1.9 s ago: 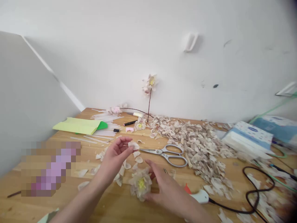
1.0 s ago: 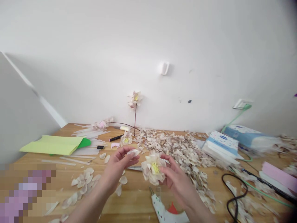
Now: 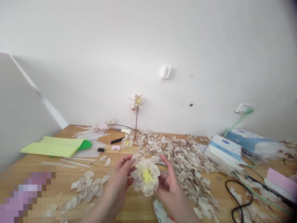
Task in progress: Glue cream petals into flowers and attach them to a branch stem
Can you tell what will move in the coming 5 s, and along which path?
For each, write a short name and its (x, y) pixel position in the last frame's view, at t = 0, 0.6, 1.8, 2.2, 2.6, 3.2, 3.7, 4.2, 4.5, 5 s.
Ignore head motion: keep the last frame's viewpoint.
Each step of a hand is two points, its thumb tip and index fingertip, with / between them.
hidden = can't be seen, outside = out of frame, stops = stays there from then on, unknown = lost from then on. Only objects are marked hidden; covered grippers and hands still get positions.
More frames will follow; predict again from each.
cream flower with yellow center: (146, 175) (163, 188) (155, 220) (156, 220) (158, 220) (166, 187) (158, 184) (155, 183) (155, 184) (155, 181)
cream petal: (136, 158) (142, 163) (150, 197) (150, 196) (150, 195) hidden hidden hidden hidden hidden
left hand: (135, 159)/(133, 157) (144, 161)/(141, 160) (135, 201)/(152, 206) (141, 202)/(149, 211) (140, 200)/(144, 212) (143, 193)/(149, 156) (143, 185)/(148, 157) (144, 182)/(146, 158) (143, 181)/(144, 157) (138, 154)/(144, 155)
right hand: (149, 183)/(160, 156) (163, 177)/(168, 154) (169, 213)/(158, 201) (166, 215)/(155, 200) (165, 222)/(156, 203) (167, 171)/(162, 169) (156, 175)/(160, 168) (153, 182)/(161, 168) (152, 182)/(160, 168) (154, 172)/(159, 163)

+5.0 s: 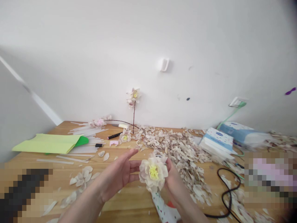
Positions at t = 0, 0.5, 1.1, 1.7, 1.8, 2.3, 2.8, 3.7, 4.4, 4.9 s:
cream flower with yellow center: (154, 173) (153, 170) (161, 158) (155, 157) (155, 156) (153, 155) (150, 159) (150, 160) (153, 161) (155, 163)
left hand: (137, 149)/(142, 149) (135, 148)/(139, 145) (148, 163)/(140, 152) (152, 164)/(136, 152) (150, 162)/(137, 156) (146, 164)/(135, 145) (146, 165)/(139, 147) (148, 169)/(138, 144) (148, 168)/(139, 143) (148, 170)/(142, 145)
right hand: (152, 165)/(157, 156) (150, 172)/(160, 158) (155, 167)/(157, 164) (153, 167)/(158, 164) (154, 167)/(157, 165) (155, 167)/(153, 165) (153, 172)/(152, 172) (151, 174)/(151, 175) (152, 174)/(155, 177) (154, 173)/(154, 180)

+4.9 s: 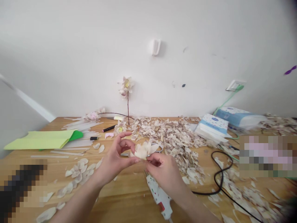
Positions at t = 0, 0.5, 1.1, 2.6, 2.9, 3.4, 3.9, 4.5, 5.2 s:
cream flower with yellow center: (146, 151) (144, 157) (145, 152) (142, 163) (143, 165) (143, 164) (128, 160) (130, 178) (125, 191)
left hand: (138, 158)/(132, 134) (131, 144)/(134, 137) (146, 165)/(149, 159) (138, 162)/(142, 173) (140, 164)/(143, 176) (139, 164)/(142, 174) (130, 160)/(127, 170) (126, 179)/(131, 186) (120, 181)/(130, 184)
right hand: (146, 160)/(146, 167) (149, 154)/(145, 161) (143, 157)/(142, 160) (158, 153)/(157, 152) (156, 156)/(154, 150) (159, 152)/(155, 151) (168, 151)/(165, 154) (162, 158)/(160, 162) (161, 164)/(159, 161)

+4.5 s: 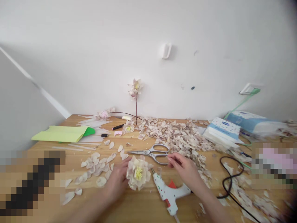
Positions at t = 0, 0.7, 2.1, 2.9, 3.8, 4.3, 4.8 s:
cream flower with yellow center: (138, 173) (132, 186) stops
left hand: (135, 174)/(140, 180) (129, 176)/(137, 179) (127, 152)/(127, 151) (109, 141)/(108, 143) (119, 146)/(121, 143) (116, 148)/(119, 143) (107, 148)/(113, 143)
right hand: (169, 158)/(167, 161) (167, 163)/(166, 160) (163, 149)/(159, 147) (171, 152)/(169, 151) (164, 157)/(163, 157) (163, 158)/(162, 158) (148, 156)/(145, 154)

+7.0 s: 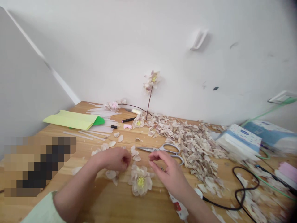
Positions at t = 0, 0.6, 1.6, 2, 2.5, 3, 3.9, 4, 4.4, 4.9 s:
cream petal: hidden (144, 165) (146, 160) (146, 158) (146, 158) (147, 157) (148, 156) (148, 155) (149, 156) (149, 157)
left hand: (121, 168)/(128, 169) (142, 165)/(142, 168) (141, 163)/(149, 161) (152, 165)/(155, 157) (150, 159)/(153, 157) (149, 157)/(149, 155) (146, 154)/(149, 155) (145, 155)/(148, 155) (146, 156)/(152, 156) (152, 158)/(154, 160)
right hand: (152, 161)/(150, 161) (147, 172)/(148, 154) (155, 160)/(153, 158) (154, 160)/(150, 159) (153, 161)/(152, 155) (153, 160)/(149, 161) (154, 160)/(151, 159) (155, 159)/(151, 158) (157, 158)/(153, 155) (156, 160)/(151, 157)

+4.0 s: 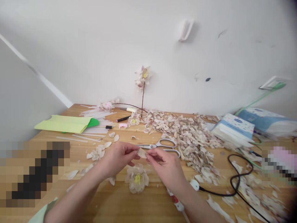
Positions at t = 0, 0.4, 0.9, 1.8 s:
left hand: (139, 153)/(143, 153) (140, 154)/(146, 154) (145, 155)/(148, 157) (143, 149)/(145, 148)
right hand: (149, 156)/(145, 156) (152, 155)/(147, 152) (150, 157)/(145, 154) (150, 156)/(147, 148)

